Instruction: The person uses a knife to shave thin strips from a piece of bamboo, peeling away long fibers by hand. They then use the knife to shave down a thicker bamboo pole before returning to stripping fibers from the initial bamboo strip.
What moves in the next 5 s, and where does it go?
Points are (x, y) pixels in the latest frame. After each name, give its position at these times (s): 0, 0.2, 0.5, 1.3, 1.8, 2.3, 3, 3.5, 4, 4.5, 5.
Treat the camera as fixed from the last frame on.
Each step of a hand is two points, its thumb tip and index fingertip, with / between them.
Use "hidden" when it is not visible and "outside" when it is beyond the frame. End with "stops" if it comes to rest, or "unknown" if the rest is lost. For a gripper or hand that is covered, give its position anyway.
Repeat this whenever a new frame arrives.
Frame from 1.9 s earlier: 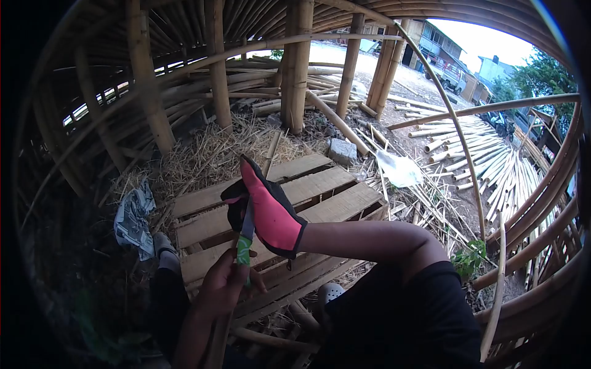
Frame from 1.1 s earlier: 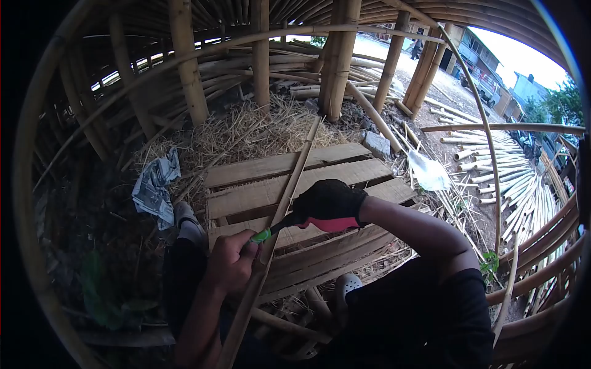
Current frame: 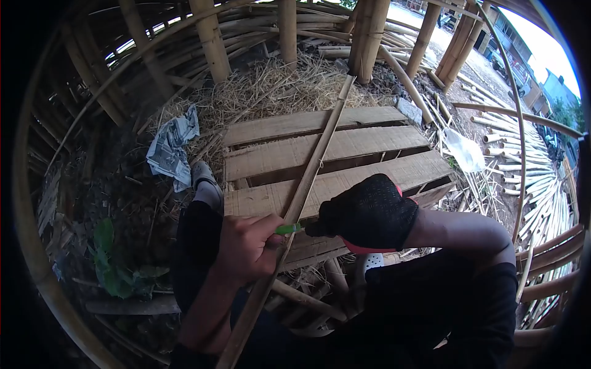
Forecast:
long flat bamboo strip: (292, 220) (291, 220) (290, 220) (292, 216) (293, 223) (312, 197) (305, 204) (292, 203) (308, 208) (309, 213) (313, 206)
green patterned knife handle: (287, 229) (286, 230) (281, 229) (284, 237) (265, 197) (292, 228) (337, 193) (368, 177) hidden hidden hidden
metal knife blade: (307, 226) (307, 225) (303, 225) (304, 234) (294, 165) (315, 155) (345, 140) (347, 152) (353, 166) (326, 183) (319, 174)
left hand: (276, 233)/(278, 231) (275, 236)/(279, 232) (271, 233)/(275, 229) (275, 237)/(279, 228) (262, 198)/(274, 210) (285, 206)/(309, 221) (299, 209)/(280, 224) (299, 236)/(286, 216) (296, 216)/(315, 223) (299, 212)/(312, 226) (300, 211)/(310, 228)
right hand: (335, 227)/(312, 228) (336, 226)/(320, 227) (327, 225)/(314, 225) (330, 230)/(318, 231) (361, 109)/(299, 142) (297, 214)/(284, 195) (332, 164)/(330, 170) (363, 176)/(348, 174) (366, 171)/(361, 169) (343, 194)/(352, 190) (340, 179)/(330, 173)

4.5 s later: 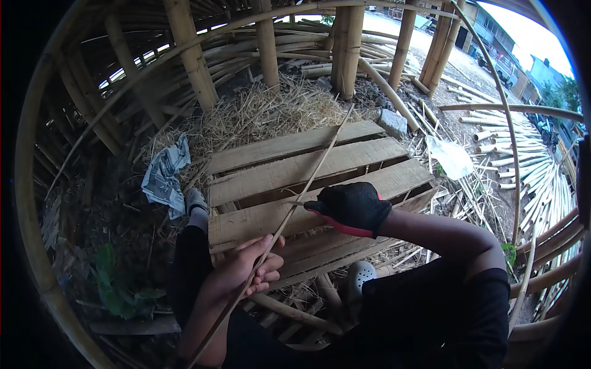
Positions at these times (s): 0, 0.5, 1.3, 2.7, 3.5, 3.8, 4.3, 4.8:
long flat bamboo strip: (279, 232) (283, 226) (292, 232) (298, 228) (284, 227) (275, 228) (258, 235) (271, 238)
metal knife blade: (297, 204) (291, 195) (301, 204) (333, 148) (335, 127) (324, 124) (304, 168) (341, 141)
left hand: (269, 232)/(283, 244) (270, 232)/(282, 246) (282, 234)/(292, 248) (289, 230)/(295, 247) (275, 234)/(281, 252) (267, 231)/(272, 247) (241, 248)/(247, 264) (247, 254)/(250, 271)
right hand: (314, 213)/(324, 208) (310, 199)/(302, 194) (321, 208)/(320, 203) (346, 149)/(354, 149) (346, 127)/(352, 126) (330, 122)/(345, 124) (314, 165)/(330, 165) (348, 141)/(358, 134)

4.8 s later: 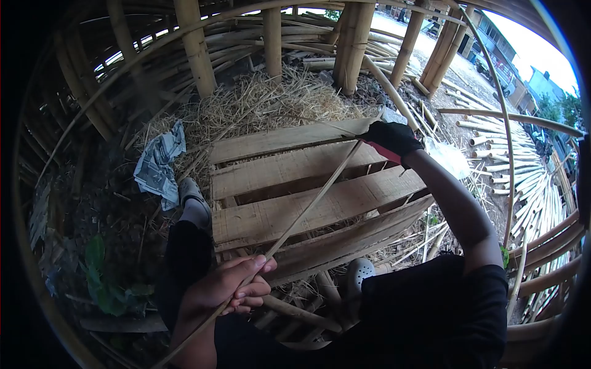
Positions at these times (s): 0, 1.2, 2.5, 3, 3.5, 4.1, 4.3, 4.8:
long flat bamboo strip: (286, 236) (331, 225) (356, 197) (441, 207) stops
green patterned knife handle: hidden (392, 130) hidden hidden hidden (399, 183) (424, 149) (499, 122)
metal knife blade: (352, 137) (382, 110) (345, 156) (368, 174) (373, 172) (357, 164) (405, 127) (485, 122)
left hand: (262, 254)/(265, 273) (262, 258)/(263, 270) (302, 240)/(287, 205) (370, 180)/(376, 163) (354, 170)/(355, 165) (357, 172)/(357, 174) (404, 136)/(403, 118) (479, 128)/(488, 103)
right hand: (360, 137)/(369, 130) (393, 106)/(387, 131) (361, 156)/(358, 159) (387, 181)/(385, 190) (401, 171)/(395, 181) (399, 142)/(381, 131) (447, 107)/(429, 93) (527, 109)/(515, 86)

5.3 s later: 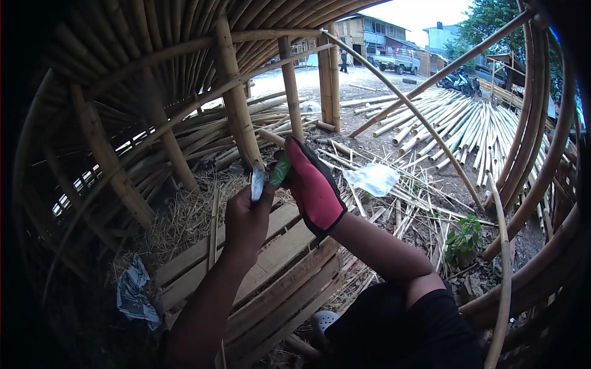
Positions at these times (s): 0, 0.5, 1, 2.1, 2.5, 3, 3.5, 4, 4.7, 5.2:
green patterned knife handle: (281, 171) (385, 92) (298, 155) (275, 183) (263, 201) (253, 218) (293, 249) (317, 245) (313, 240) (282, 219)
metal knife blade: (257, 183) (256, 117) (267, 166) (240, 196) (237, 209) (234, 226) (267, 256) hidden hidden hidden
thin bamboo stick: hidden hidden hidden hidden hidden hidden hidden hidden (366, 220) (355, 159)
left hand: (271, 185)/(277, 193) (252, 125)/(260, 129) (251, 163)/(252, 162) (224, 194)/(225, 192) (222, 206)/(223, 203) (222, 225)/(224, 222) (276, 257)/(275, 254) (298, 250)/(299, 243) (299, 246)/(298, 240) (272, 230)/(272, 231)
right hand: (294, 143)/(278, 137) (377, 97)/(366, 95) (311, 155)/(300, 165) (284, 185)/(277, 178) (272, 207)/(266, 198) (266, 220)/(261, 214) (331, 186)/(331, 192) (353, 252)/(356, 242) (370, 230)/(372, 230) (388, 153)/(390, 153)

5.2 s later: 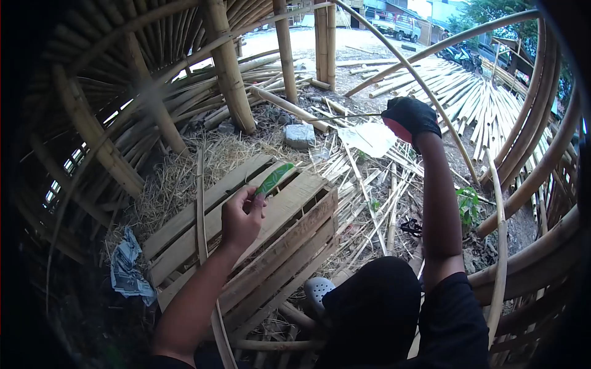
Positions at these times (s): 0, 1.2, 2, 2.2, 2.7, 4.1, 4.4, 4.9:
green patterned knife handle: (274, 179) (125, 239) (153, 238) (157, 252) (148, 250) (125, 276) (122, 277) (136, 279)
metal knife blade: hidden (139, 279) (171, 283) (168, 301) hidden (157, 299) (156, 277) (159, 271)
thin bamboo stick: (356, 115) (202, 209) (175, 254) (162, 228) (194, 195) (177, 295) (174, 271) (193, 242)
left hand: (263, 192)/(263, 193) (126, 256)/(133, 251) (154, 265)/(164, 254) (149, 275)/(165, 263) (141, 259)/(139, 252) (128, 272)/(135, 267) (127, 270)/(130, 265) (134, 274)/(143, 271)
right hand: (392, 112)/(393, 113) (216, 200)/(221, 203) (169, 269)/(154, 252) (156, 208)/(149, 196) (197, 198)/(182, 192) (177, 305)/(184, 291) (179, 287)/(178, 275) (185, 253)/(163, 260)

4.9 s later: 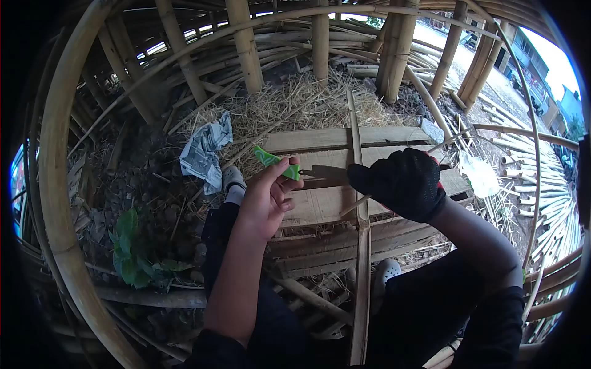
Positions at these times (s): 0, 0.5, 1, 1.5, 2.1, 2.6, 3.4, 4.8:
green patterned knife handle: (275, 163) (281, 163) (285, 165) (289, 165) (289, 170) (293, 179) (290, 175) (320, 185)
metal knife blade: (328, 173) (328, 176) (327, 178) (334, 184) (335, 178) (339, 180) (334, 184) (324, 221)
thin bamboo stick: (406, 168) (415, 165) (409, 170) (443, 159) (410, 179) (437, 190) (422, 182) (469, 141)
left hand: (281, 158)/(290, 160) (292, 161)/(300, 161) (303, 165)/(311, 164) (309, 169)/(314, 168) (315, 175)/(318, 166) (324, 183)/(324, 172) (326, 185)/(319, 171) (330, 174)/(322, 161)
right hand: (376, 172)/(354, 164) (372, 177)/(353, 168) (366, 184)/(350, 174) (360, 178)/(353, 149) (359, 182)/(352, 169) (359, 189)/(357, 176) (361, 186)/(353, 178) (520, 77)/(509, 76)

